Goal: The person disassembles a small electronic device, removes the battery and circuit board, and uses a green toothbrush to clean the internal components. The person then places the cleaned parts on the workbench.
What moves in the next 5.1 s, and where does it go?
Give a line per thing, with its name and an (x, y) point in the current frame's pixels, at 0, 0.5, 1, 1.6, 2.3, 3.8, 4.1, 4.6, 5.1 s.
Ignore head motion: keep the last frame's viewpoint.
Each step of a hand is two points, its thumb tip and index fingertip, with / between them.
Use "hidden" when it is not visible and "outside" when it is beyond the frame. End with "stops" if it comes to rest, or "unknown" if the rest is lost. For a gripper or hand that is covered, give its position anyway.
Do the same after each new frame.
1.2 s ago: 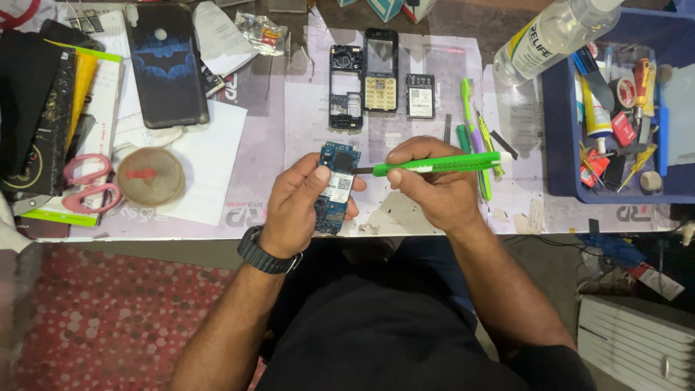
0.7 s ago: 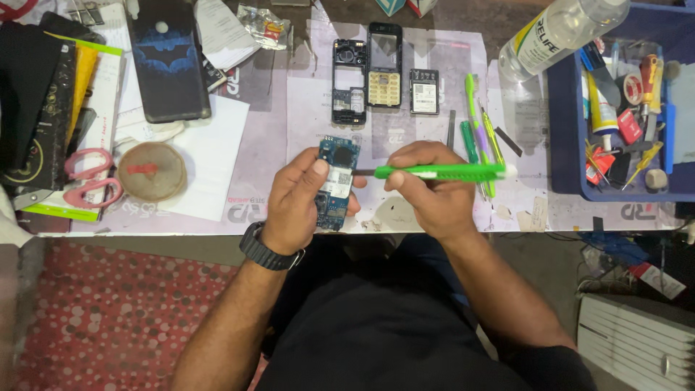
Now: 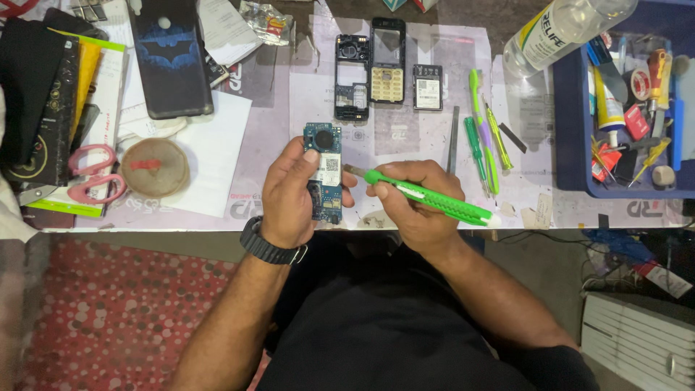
green utility knife: (424, 197) (421, 199) (414, 206) (411, 206) (412, 174) (411, 165) (416, 181) (416, 167) (404, 231)
left hand: (310, 150)/(332, 146) (309, 151)/(332, 148) (308, 149)/(332, 152) (309, 150)/(337, 149) (301, 145)/(330, 149) (311, 150)/(330, 144) (310, 148)/(331, 144) (311, 149)/(332, 144) (295, 143)/(335, 130)
right hand: (380, 184)/(387, 171) (377, 184)/(387, 171) (369, 186)/(373, 173) (367, 182)/(374, 171) (377, 166)/(375, 161) (381, 162)/(378, 159) (374, 170)/(375, 164) (381, 164)/(380, 161) (362, 205)/(366, 197)

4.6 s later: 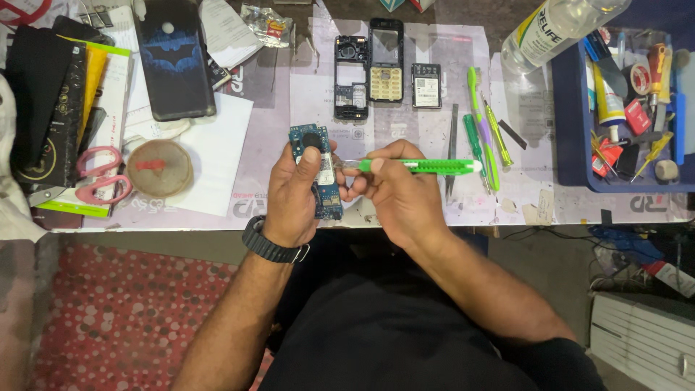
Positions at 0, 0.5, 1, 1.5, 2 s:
green utility knife: (414, 166) (402, 230) (366, 242) (360, 233) (431, 168)
left hand: (309, 150)/(330, 145) (293, 144)/(333, 131) (291, 143)/(332, 128) (288, 138)/(327, 129) (304, 142)/(332, 135)
right hand: (379, 164)/(378, 160) (360, 204)/(364, 196) (339, 213)/(337, 209) (339, 215)/(336, 211) (384, 166)/(388, 155)

